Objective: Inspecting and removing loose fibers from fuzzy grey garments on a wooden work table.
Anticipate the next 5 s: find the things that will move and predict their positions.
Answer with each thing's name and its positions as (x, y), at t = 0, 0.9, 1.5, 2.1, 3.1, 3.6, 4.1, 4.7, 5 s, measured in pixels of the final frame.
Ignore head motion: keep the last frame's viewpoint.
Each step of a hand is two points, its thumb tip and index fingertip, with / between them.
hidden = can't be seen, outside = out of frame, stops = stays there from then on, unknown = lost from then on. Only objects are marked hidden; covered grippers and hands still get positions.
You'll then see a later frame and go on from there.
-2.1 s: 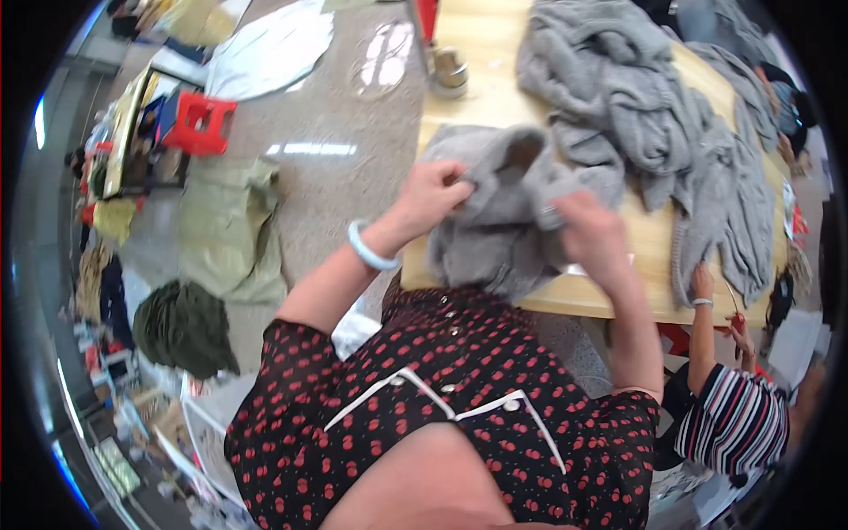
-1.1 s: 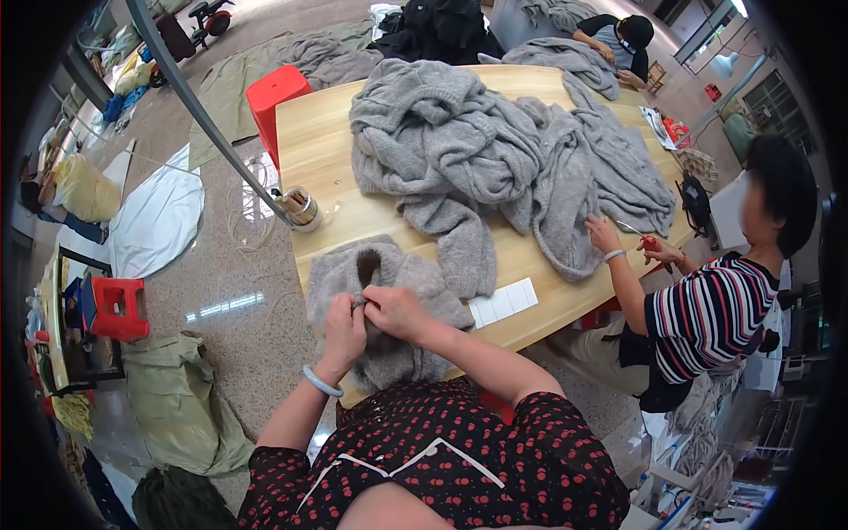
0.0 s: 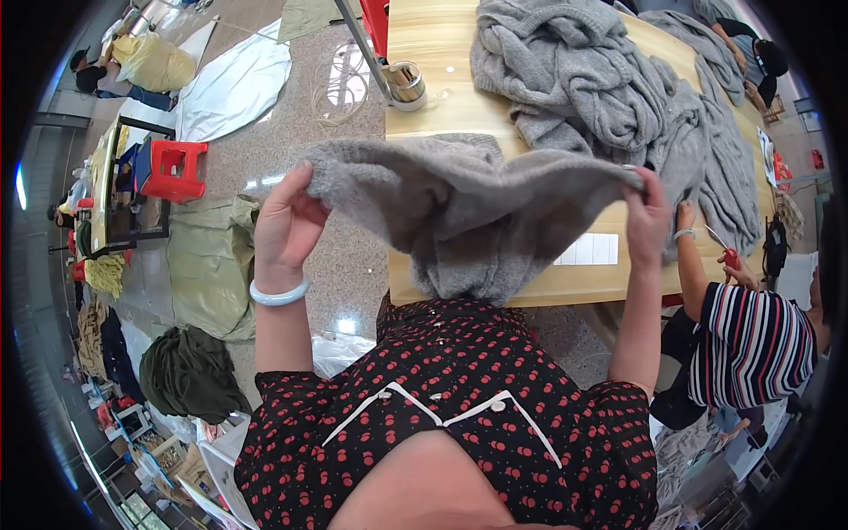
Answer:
left hand: (301, 167)/(318, 154) (466, 195)/(466, 181) (445, 201)/(459, 188) (445, 194)/(459, 181) (448, 195)/(454, 186) (471, 193)/(484, 174) (449, 200)/(446, 207) (448, 196)/(451, 195) (458, 187)/(464, 184)
right hand: (627, 182)/(625, 170) (493, 199)/(485, 183) (480, 192)/(462, 171) (479, 187)/(468, 173) (500, 171)/(497, 159) (532, 156)/(518, 133) (553, 164)/(538, 143) (529, 197)/(521, 181) (475, 192)/(474, 181)

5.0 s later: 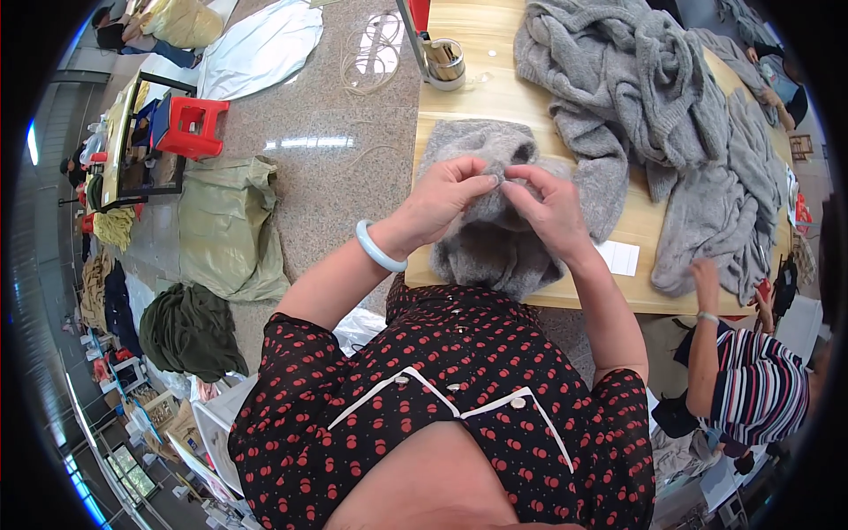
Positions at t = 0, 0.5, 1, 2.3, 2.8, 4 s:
right hand: (510, 189)/(510, 176) (509, 181)/(506, 176) (501, 203)/(503, 188) (539, 192)/(518, 168) (515, 182)/(502, 160) (519, 175)/(507, 156)

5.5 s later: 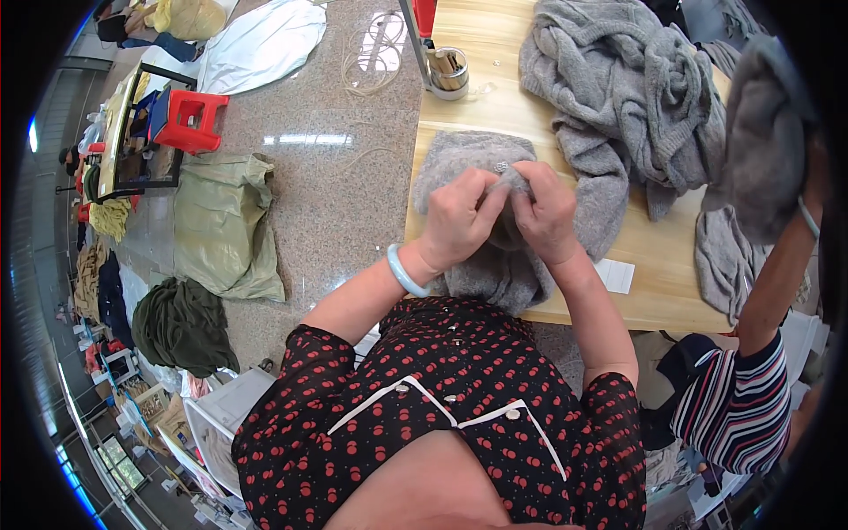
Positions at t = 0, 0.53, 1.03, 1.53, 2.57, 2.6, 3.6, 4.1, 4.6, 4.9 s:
left hand: (492, 189)/(491, 176) (500, 181)/(498, 170) (466, 208)/(470, 211) (447, 214)/(446, 206) (488, 198)/(485, 197) (488, 197)/(485, 196) (470, 211)/(479, 196) (478, 209)/(486, 202) (467, 205)/(478, 199) (467, 203)/(474, 195)
right hand: (522, 186)/(518, 168) (536, 185)/(523, 164) (551, 175)/(538, 152) (566, 192)/(564, 176) (521, 225)/(504, 207) (521, 222)/(503, 205) (503, 206)/(490, 188) (515, 215)/(495, 196) (499, 217)/(499, 211) (489, 210)/(493, 208)

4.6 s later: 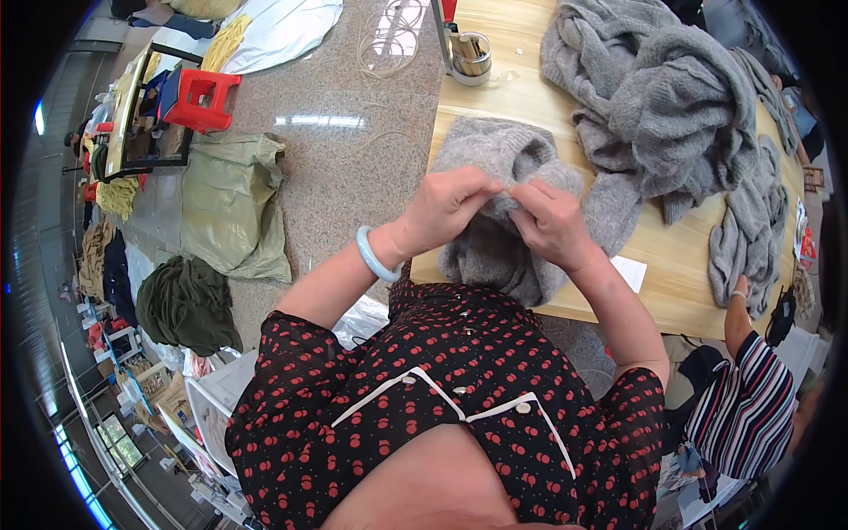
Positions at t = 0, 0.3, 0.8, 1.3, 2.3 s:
left hand: (487, 193)/(498, 187) (487, 191)/(495, 183) (482, 194)/(493, 187) (499, 199)/(507, 190) (470, 187)/(476, 192)
right hand: (518, 207)/(519, 200) (509, 199)/(513, 197) (515, 196)/(513, 176) (521, 192)/(517, 176) (566, 174)/(559, 158)

